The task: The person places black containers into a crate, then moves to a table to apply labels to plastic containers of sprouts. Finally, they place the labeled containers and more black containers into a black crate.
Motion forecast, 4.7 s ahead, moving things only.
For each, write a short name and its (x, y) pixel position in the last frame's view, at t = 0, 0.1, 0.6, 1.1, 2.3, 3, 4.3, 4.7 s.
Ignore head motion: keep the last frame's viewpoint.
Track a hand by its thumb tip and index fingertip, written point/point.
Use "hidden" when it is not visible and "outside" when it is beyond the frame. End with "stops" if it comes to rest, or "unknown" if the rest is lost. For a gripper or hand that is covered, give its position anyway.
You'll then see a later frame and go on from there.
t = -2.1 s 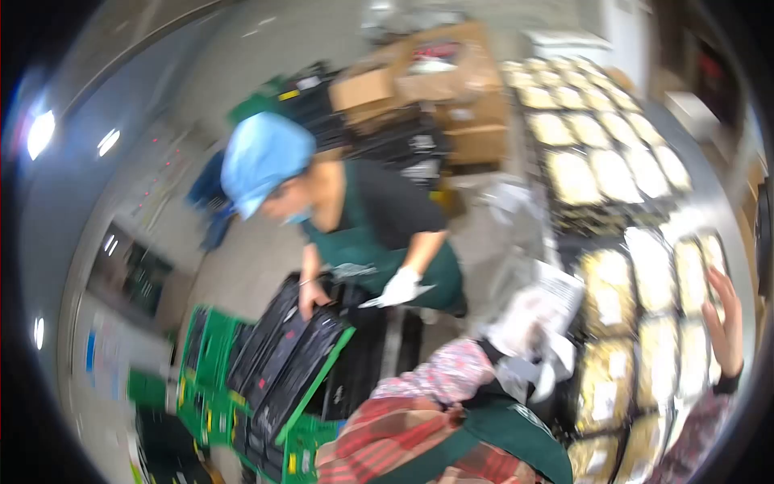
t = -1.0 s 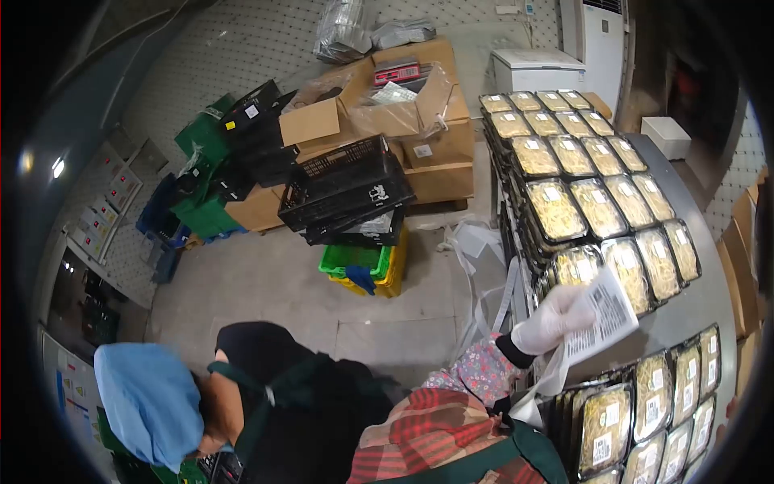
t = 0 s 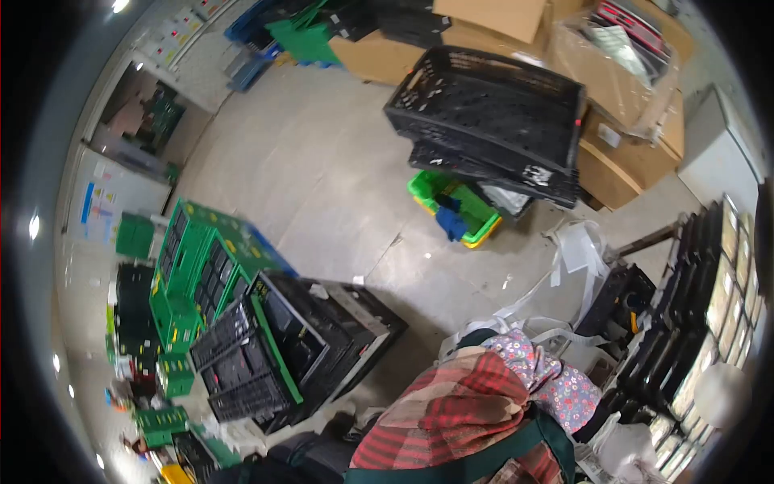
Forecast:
long white label backing strip: outside (610, 478) outside outside outside outside (716, 400) (728, 340)

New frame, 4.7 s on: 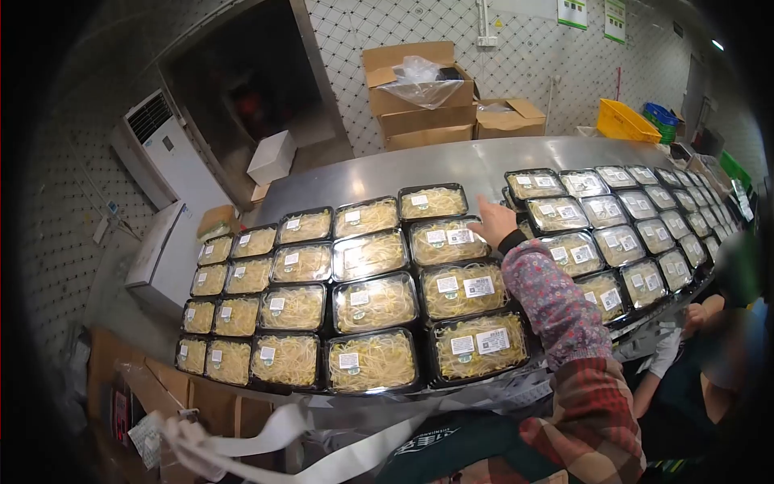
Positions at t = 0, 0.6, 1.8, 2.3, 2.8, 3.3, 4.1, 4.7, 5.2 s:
long white label backing strip: (224, 450) (357, 402) (347, 399) (339, 368) (345, 358) (358, 357) (361, 355) (337, 348) (332, 331)
white barcode label: hidden (359, 369) (381, 361) stops
white barcode label: hidden hidden hidden hidden hidden hidden (348, 304) (373, 215) (374, 216)
left hand: (176, 429)/(166, 414) (350, 378)/(332, 355) (343, 377)/(342, 370) (323, 343)/(326, 338) (338, 328)/(338, 325) (340, 337)/(338, 336) (349, 308)/(340, 304) (328, 338)/(325, 327) (315, 304)/(316, 299)
right hand: (467, 225)/(477, 207) (358, 377)/(361, 369) (370, 311)/(375, 311) (376, 299)/(393, 284) (357, 257)/(364, 267) (372, 235)/(376, 236) (358, 305)/(357, 297) (375, 210)/(378, 209) (379, 244)/(381, 233)

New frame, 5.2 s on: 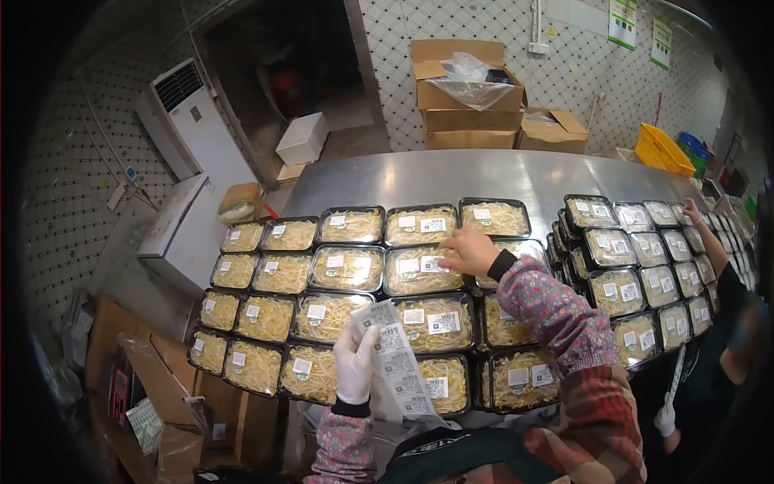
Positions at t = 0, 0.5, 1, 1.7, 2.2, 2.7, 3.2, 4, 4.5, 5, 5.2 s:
long white label backing strip: (394, 361) (415, 355) (423, 350) (426, 355) (465, 357) (436, 378) (298, 429) (234, 411) (269, 433) (247, 410) (248, 411)
white barcode label: hidden hidden hidden (414, 301) (505, 208) (504, 218) stops
white barcode label: hidden hidden hidden hidden hidden hidden hidden (246, 387) (278, 414) (325, 381) (324, 381)
left hand: (377, 330)/(377, 322) (399, 319)/(400, 313) (404, 310)/(405, 298) (407, 312)/(404, 314) (447, 326)/(445, 312) (410, 355)/(406, 341) (257, 416)/(273, 410) (226, 395)/(230, 386) (269, 410)/(270, 391) (241, 402)/(241, 393) (240, 399)/(241, 390)
right hand: (443, 262)/(445, 249) (432, 262)/(431, 256) (435, 257)/(433, 254) (437, 283)/(431, 281) (512, 203)/(515, 208) (513, 214)/(521, 211) (406, 270)/(409, 259) (231, 397)/(237, 378) (266, 423)/(270, 417) (318, 380)/(330, 381) (321, 384)/(337, 373)

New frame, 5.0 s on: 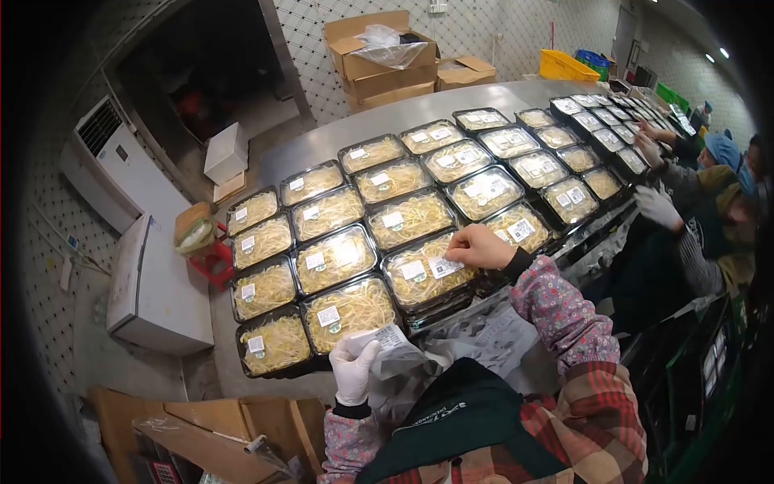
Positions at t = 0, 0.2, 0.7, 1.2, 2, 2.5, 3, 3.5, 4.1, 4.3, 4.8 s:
long white label backing strip: (389, 348) (396, 344) (418, 314) (388, 295) (417, 251) (404, 249) (428, 225) (339, 289) (383, 283) (361, 315) (258, 428)
white barcode label: hidden hidden (413, 305) (421, 214) stops
white barcode label: hidden hidden hidden hidden hidden hidden (387, 129) (379, 149) stops
white barcode label: hidden hidden hidden hidden hidden hidden hidden (307, 288) (351, 264) (328, 300) (347, 304)
left hand: (377, 345)/(370, 334) (380, 336)/(374, 326) (428, 302)/(393, 274) (358, 278)/(348, 268) (402, 238)/(394, 235) (376, 230)/(370, 225) (411, 230)/(402, 221) (339, 304)/(326, 299) (366, 289)/(340, 270) (336, 306)/(314, 290) (185, 438)/(199, 446)
right hand: (450, 256)/(456, 255) (452, 260)/(462, 238) (433, 295)/(430, 290) (426, 205)/(429, 204) (412, 157)/(414, 160) (411, 159)/(418, 151) (391, 132)/(394, 137) (383, 148)/(389, 138) (361, 248)/(348, 244) (340, 292)/(337, 286) (351, 292)/(356, 293)

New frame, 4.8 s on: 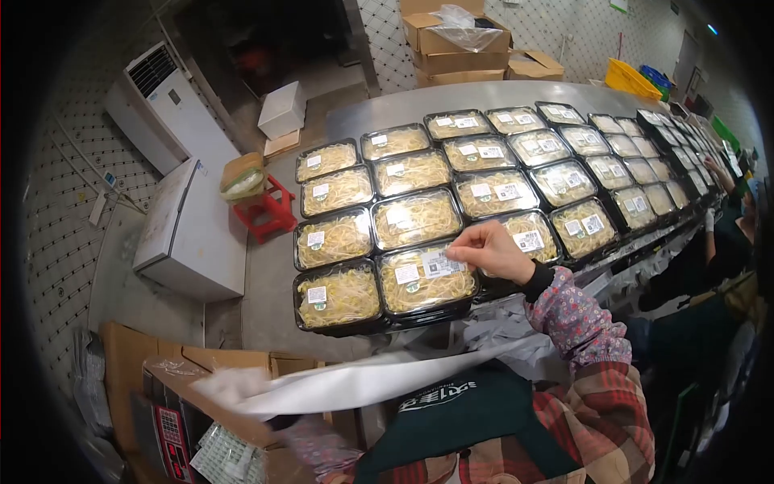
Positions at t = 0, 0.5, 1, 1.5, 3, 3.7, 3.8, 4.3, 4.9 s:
long white label backing strip: (314, 387) (237, 417) (435, 315) (450, 291) (400, 245) (417, 239) (390, 238) (373, 250) (357, 277)
white barcode label: (443, 261) (436, 278) stops
white barcode label: hidden hidden (422, 299) (434, 207) (425, 213) stops
left hand: (223, 392)/(237, 402) (152, 419)/(160, 422) (424, 305)/(417, 283) (427, 290)/(422, 280) (375, 223)/(361, 208) (391, 211)/(380, 202) (366, 218)/(365, 214) (347, 220)/(348, 218) (332, 257)/(330, 248)
right hand: (451, 249)/(453, 252) (441, 274)/(452, 270) (442, 299)/(437, 290) (438, 201)/(439, 200) (417, 165)/(423, 148) (398, 127)/(399, 129) (405, 123)/(408, 123) (389, 132)/(395, 119) (328, 146)/(331, 146)

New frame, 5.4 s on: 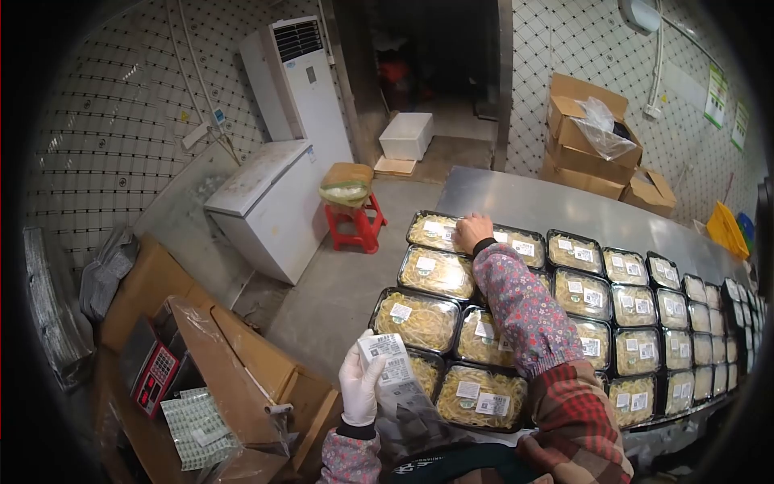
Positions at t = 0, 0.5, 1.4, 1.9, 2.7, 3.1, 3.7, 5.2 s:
long white label backing strip: (397, 381) (421, 379) (405, 392) (395, 407) (380, 406) (369, 438) (377, 437) hidden
white barcode label: hidden (413, 339) (448, 278) (448, 278) (448, 278) (448, 278) (448, 278) hidden
white barcode label: hidden hidden (406, 357) (429, 318) (417, 332) (417, 332) (417, 332) hidden
white barcode label: hidden hidden hidden hidden (392, 373) (418, 368) (411, 374) (462, 393)
left hand: (379, 355)/(376, 340) (415, 347)/(411, 345) (394, 359)/(388, 361) (390, 391)/(382, 373) (372, 396)/(372, 396) (363, 435)/(365, 428) (371, 432)/(370, 429) (531, 449)/(532, 448)
right hand: (455, 234)/(461, 227) (423, 320)/(423, 317) (419, 363)/(418, 354) (434, 315)/(437, 316) (408, 356)/(415, 339) (410, 381)/(416, 379) (408, 403)/(418, 388) (591, 431)/(591, 434)

